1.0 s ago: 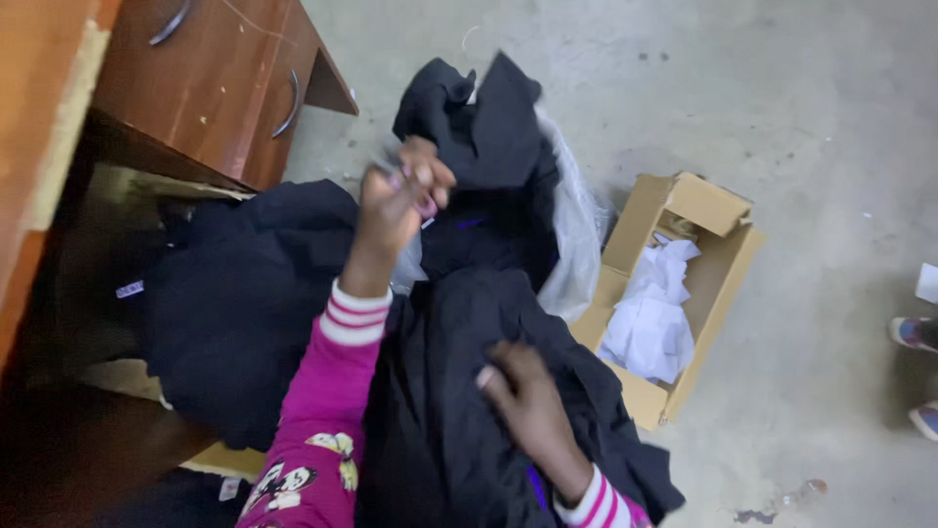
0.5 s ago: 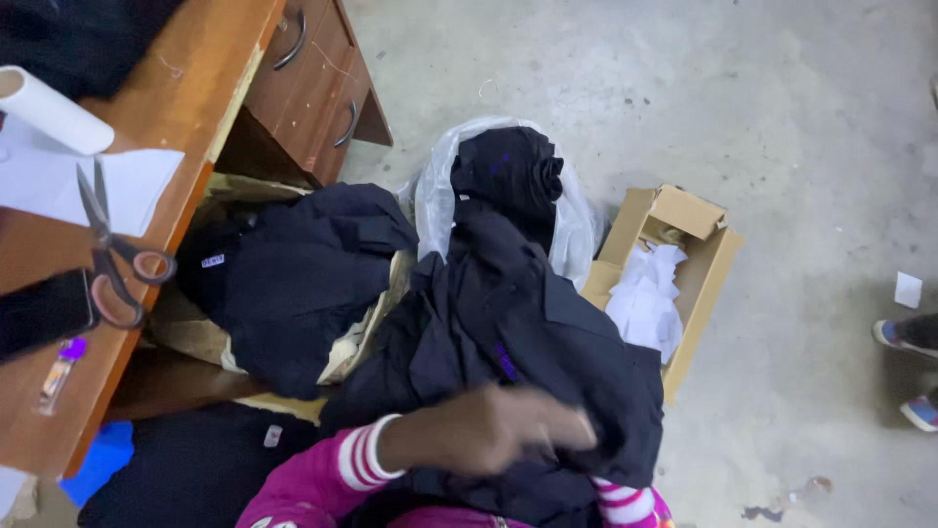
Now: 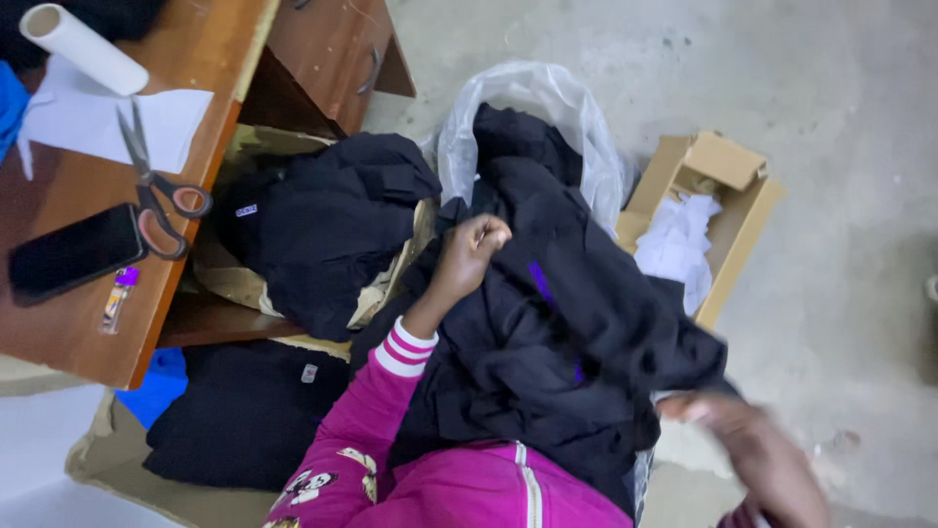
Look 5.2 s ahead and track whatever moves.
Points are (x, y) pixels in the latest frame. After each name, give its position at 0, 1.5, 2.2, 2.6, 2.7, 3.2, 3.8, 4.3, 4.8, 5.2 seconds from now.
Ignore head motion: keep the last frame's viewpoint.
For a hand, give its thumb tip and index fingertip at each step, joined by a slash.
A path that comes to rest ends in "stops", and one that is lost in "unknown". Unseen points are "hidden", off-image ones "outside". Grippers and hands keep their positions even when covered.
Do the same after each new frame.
black polo shirt with purple embroidery: (586, 315) (561, 330) (560, 340) (561, 340) stops
small pink thread snips: hidden (533, 442) (545, 339) (544, 339) (543, 339) (549, 339) stops
left hand: (510, 244)/(512, 242) (546, 446)/(561, 439) (551, 363)/(562, 338) (550, 359)/(560, 339) stops
right hand: (656, 402)/(645, 382) (606, 366)/(609, 337) (620, 370)/(612, 358) (614, 368)/(605, 356) (609, 367)/(599, 353) (620, 376)/(611, 362) (620, 377)/(611, 362) (624, 380)/(614, 366) (619, 380)/(609, 367) (619, 372)/(610, 357)

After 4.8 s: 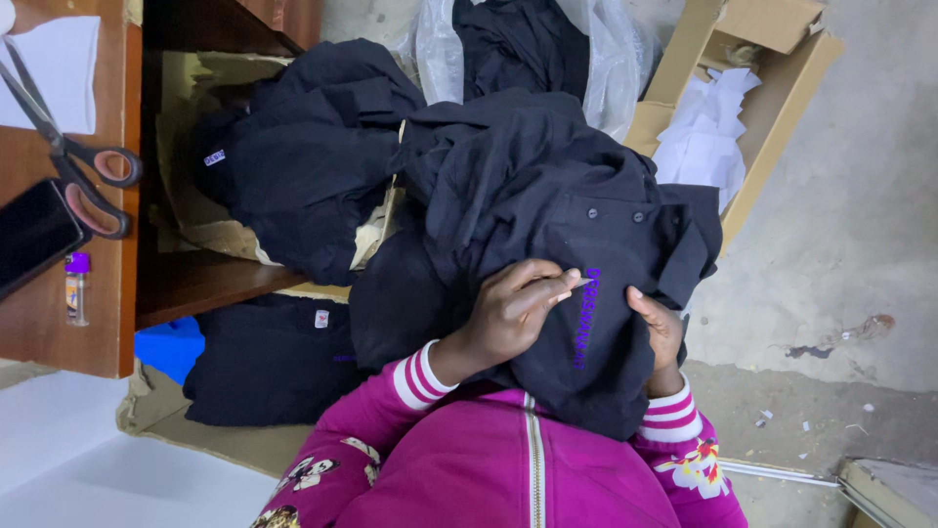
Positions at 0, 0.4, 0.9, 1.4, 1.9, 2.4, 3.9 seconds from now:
left hand: (572, 299)/(586, 284) (572, 299)/(582, 282) (563, 314)/(574, 292) (565, 313)/(576, 292) (567, 307)/(579, 291) (566, 321)/(574, 299) (570, 317)/(580, 300)
right hand: (646, 303)/(634, 290) (646, 298)/(635, 282) (643, 297)/(629, 281) (647, 299)/(637, 282) (641, 297)/(626, 283) (643, 307)/(626, 303) (640, 296)/(612, 292)

